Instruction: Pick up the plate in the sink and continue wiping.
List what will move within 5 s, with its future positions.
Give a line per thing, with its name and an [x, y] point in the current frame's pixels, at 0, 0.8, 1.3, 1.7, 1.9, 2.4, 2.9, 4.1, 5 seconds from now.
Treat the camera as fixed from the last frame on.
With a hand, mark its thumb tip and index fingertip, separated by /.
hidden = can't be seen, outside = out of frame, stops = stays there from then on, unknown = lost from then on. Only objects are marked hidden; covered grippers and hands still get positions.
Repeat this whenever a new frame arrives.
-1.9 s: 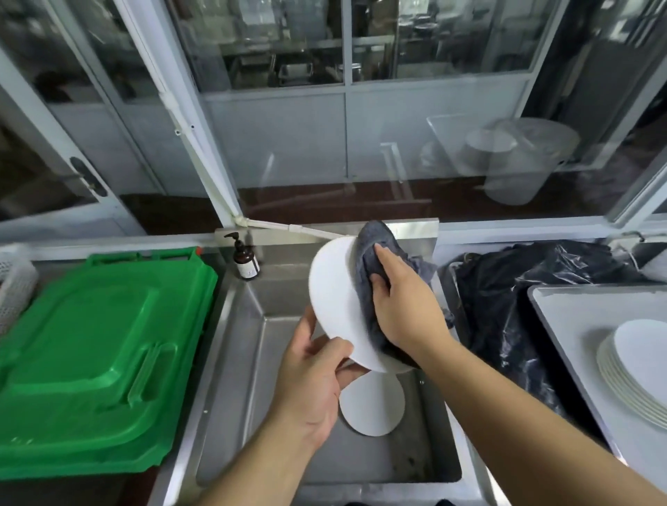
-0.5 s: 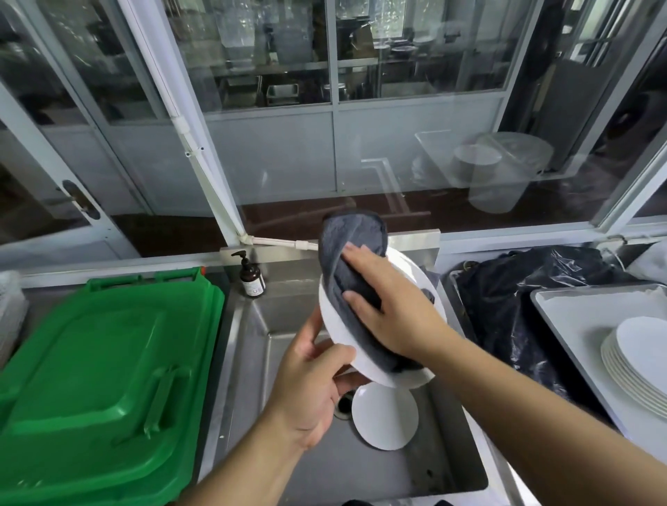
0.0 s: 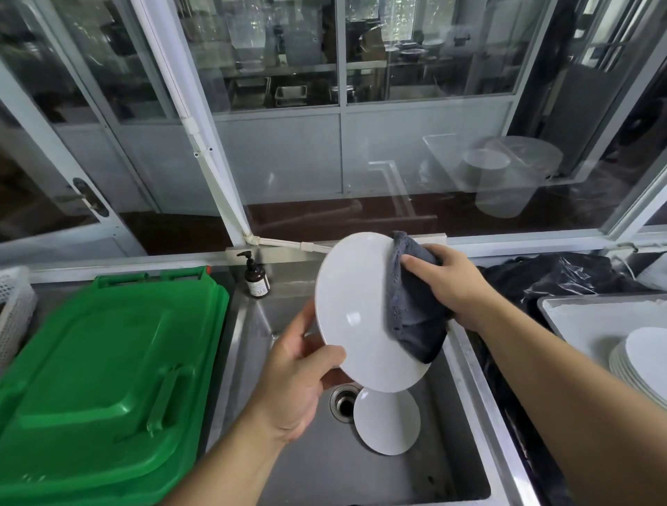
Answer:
white round plate: [375, 311] [341, 303] [353, 319] [353, 300] [362, 309] [359, 309] [367, 312] [363, 295] [362, 300]
dark gray cloth: [417, 298] [374, 337] [406, 325] [382, 344] [393, 346] [400, 328] [413, 331] [408, 314] [405, 321]
left hand: [346, 356]/[343, 299] [310, 313]/[324, 315] [317, 305]/[319, 309] [336, 321]/[349, 305] [346, 326]/[351, 316] [322, 309]/[334, 301] [332, 305]/[326, 306] [330, 296]/[338, 289] [323, 296]/[334, 290]
right hand: [402, 255]/[404, 255] [382, 304]/[381, 309] [396, 284]/[399, 281] [395, 309]/[394, 313] [402, 309]/[401, 312] [410, 285]/[411, 291] [414, 287]/[419, 284] [419, 274]/[419, 278] [417, 280]/[416, 283]

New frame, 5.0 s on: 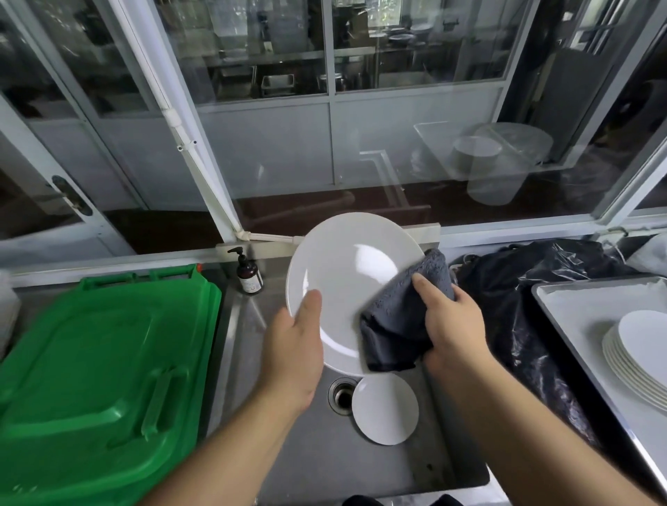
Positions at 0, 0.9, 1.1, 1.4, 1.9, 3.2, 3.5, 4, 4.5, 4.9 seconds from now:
white round plate: [359, 295] [361, 299] [356, 289] [366, 290] [390, 310] [368, 311] [341, 317] [355, 325] [357, 302] [356, 320]
dark gray cloth: [402, 315] [399, 324] [380, 347] [397, 335] [385, 313] [437, 359] [438, 328] [435, 331] [408, 337] [424, 328]
left hand: [317, 294]/[329, 286] [317, 304]/[330, 317] [330, 315]/[338, 311] [348, 346]/[361, 325] [365, 360]/[378, 330] [314, 317]/[327, 311] [295, 317]/[303, 304] [316, 326]/[326, 301] [331, 322]/[337, 298] [309, 294]/[326, 292]
right hand: [414, 273]/[413, 276] [412, 288]/[412, 290] [390, 317]/[384, 319] [411, 300]/[414, 298] [365, 303]/[377, 260] [432, 284]/[401, 287] [450, 306]/[421, 292] [422, 299]/[410, 301] [410, 298]/[393, 302] [412, 294]/[399, 295]

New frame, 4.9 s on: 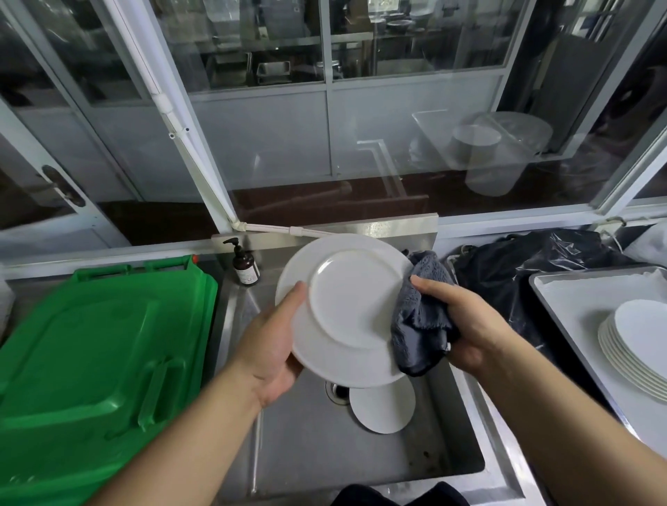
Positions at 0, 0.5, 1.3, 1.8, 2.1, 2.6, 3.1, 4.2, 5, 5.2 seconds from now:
white round plate: [352, 310] [352, 296] [356, 288] [355, 310] [349, 299] [361, 312] [358, 308] [358, 291] [372, 312] [368, 296]
dark gray cloth: [421, 317] [403, 330] [405, 318] [421, 303] [403, 319] [430, 304] [426, 323] [441, 300] [444, 304] [429, 312]
left hand: [304, 284]/[322, 282] [324, 302]/[337, 292] [325, 298]/[332, 282] [296, 272]/[313, 275] [297, 297]/[313, 288] [304, 276]/[317, 274] [299, 292]/[321, 285] [304, 261]/[317, 257] [316, 296]/[332, 285] [337, 302]/[348, 290]
right hand: [409, 284]/[396, 285] [403, 295]/[390, 296] [406, 282]/[388, 288] [410, 271]/[405, 268] [402, 288]/[393, 288] [418, 271]/[405, 272] [417, 289]/[402, 289] [428, 267]/[409, 267] [426, 274]/[417, 271] [425, 280]/[425, 273]

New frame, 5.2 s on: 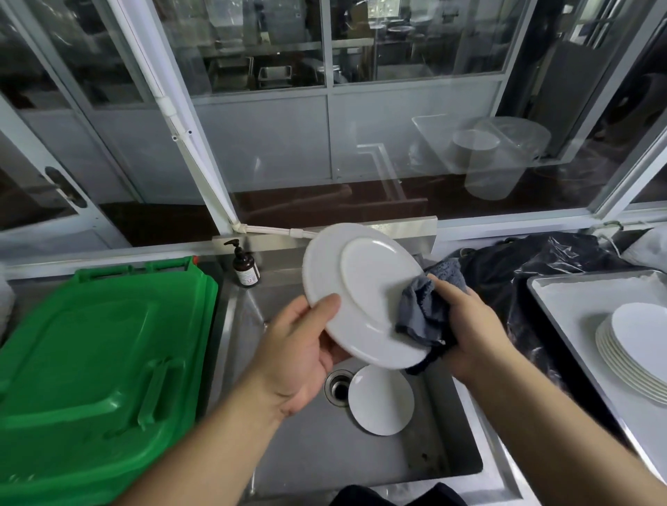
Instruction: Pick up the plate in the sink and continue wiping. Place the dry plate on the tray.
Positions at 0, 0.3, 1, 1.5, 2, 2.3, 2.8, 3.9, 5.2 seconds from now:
white round plate: [367, 296] [368, 282] [397, 322] [402, 310] [380, 316] [385, 325] [395, 380] outside outside
dark gray cloth: [427, 313] [392, 327] [408, 294] [428, 329] [448, 359] [460, 385] [452, 475] hidden outside
left hand: [337, 302]/[348, 290] [355, 295]/[376, 283] [390, 335]/[395, 342] [402, 365]/[403, 369] [372, 380]/[394, 336] [333, 332]/[328, 310] [327, 372]/[340, 376] unknown
right hand: [424, 281]/[424, 275] [403, 294]/[399, 288] [393, 251]/[388, 250] [428, 278]/[397, 289] [434, 323]/[428, 308] [445, 349]/[429, 343] [442, 436]/[453, 424] unknown

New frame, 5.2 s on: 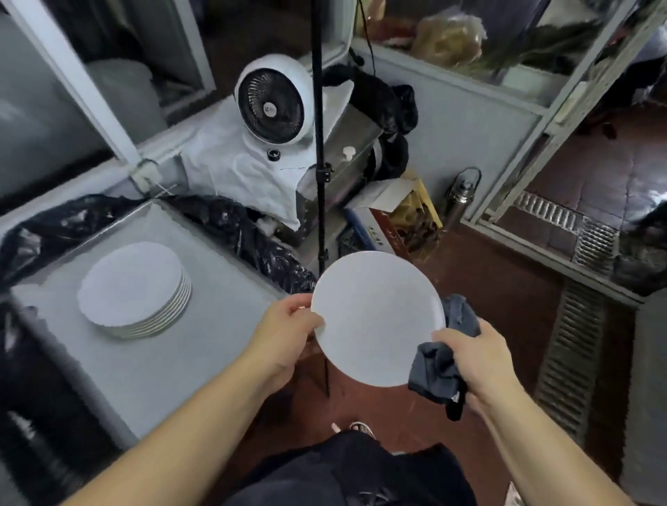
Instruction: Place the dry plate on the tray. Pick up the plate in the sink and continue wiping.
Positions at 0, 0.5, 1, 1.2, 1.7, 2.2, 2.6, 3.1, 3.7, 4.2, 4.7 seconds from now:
white round plate: [378, 318] [264, 314] [169, 292] [155, 292] [149, 290] [147, 287] [136, 280] stops
dark gray cloth: [443, 360] [322, 305] [207, 268] [191, 266] [184, 267] [193, 268] [218, 267] [212, 334] outside outside outside
left hand: [319, 327]/[333, 303] [209, 351]/[203, 327] [99, 328]/[102, 315] [84, 322]/[87, 312] [78, 317]/[93, 316] [76, 322]/[77, 327] [120, 322]/[117, 317] [135, 427]/[113, 427] outside outside outside
right hand: [436, 337]/[441, 328] [315, 294]/[325, 284] [197, 260]/[200, 251] [179, 257]/[183, 248] [176, 252]/[177, 247] [179, 259]/[186, 251] [203, 256]/[207, 249] [191, 334]/[188, 320] outside outside outside

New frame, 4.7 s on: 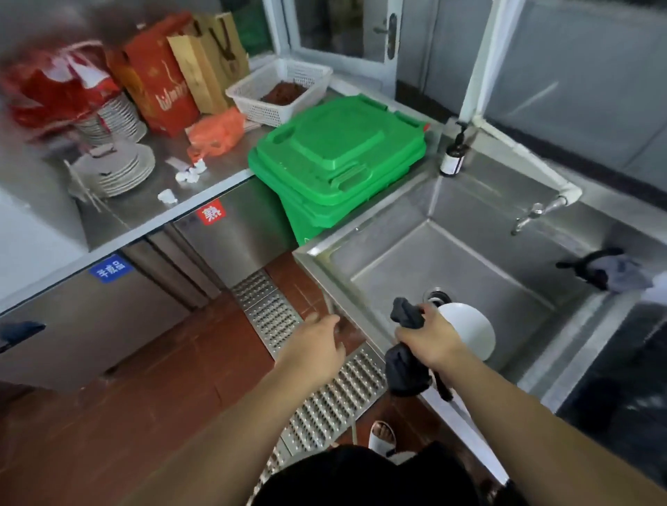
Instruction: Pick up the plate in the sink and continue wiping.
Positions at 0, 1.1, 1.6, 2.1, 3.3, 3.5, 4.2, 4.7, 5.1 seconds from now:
white round plate: [464, 332] [464, 332] [465, 326] [470, 325] [482, 226] [471, 225] [490, 196] [508, 186] [508, 202]
dark gray cloth: [407, 355] [483, 337] [470, 354] [474, 354] [461, 218] [460, 195] [461, 193] [529, 185] [547, 231]
left hand: [341, 342]/[338, 313] [421, 295]/[423, 294] [433, 321]/[434, 325] [445, 322]/[445, 318] [450, 219]/[474, 192] [438, 214]/[466, 189] [456, 200]/[479, 166] [474, 192]/[502, 149] [467, 190]/[497, 150]
right hand: [398, 332]/[407, 319] [493, 332]/[495, 331] [479, 353]/[483, 352] [482, 354]/[485, 353] [462, 212]/[467, 188] [454, 194]/[467, 164] [462, 185]/[474, 161] [530, 163]/[562, 144] [552, 202]/[556, 206]

